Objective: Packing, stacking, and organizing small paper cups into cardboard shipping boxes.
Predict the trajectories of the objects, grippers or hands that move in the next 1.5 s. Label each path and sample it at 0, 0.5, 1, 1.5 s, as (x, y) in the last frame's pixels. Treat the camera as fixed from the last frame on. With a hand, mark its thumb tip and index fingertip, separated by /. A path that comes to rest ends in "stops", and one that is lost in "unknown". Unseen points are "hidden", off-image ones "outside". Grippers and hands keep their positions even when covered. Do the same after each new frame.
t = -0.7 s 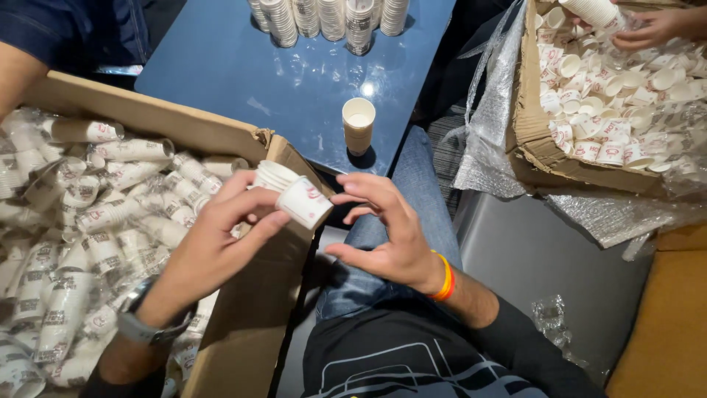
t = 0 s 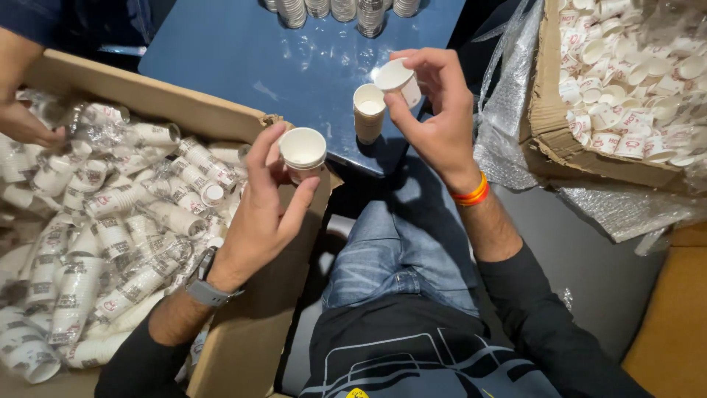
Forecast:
single white paper cup: (399, 83) (446, 61) (393, 79) (404, 75)
short stack of white paper cups: (303, 155) (367, 86) (375, 97) (370, 94)
left hand: (313, 181)/(289, 136) (375, 108)/(366, 61) (378, 104)/(372, 85) (379, 102)/(371, 68)
right hand: (391, 97)/(407, 66) (432, 78)/(462, 65) (383, 94)/(397, 70) (511, 270)/(551, 242)

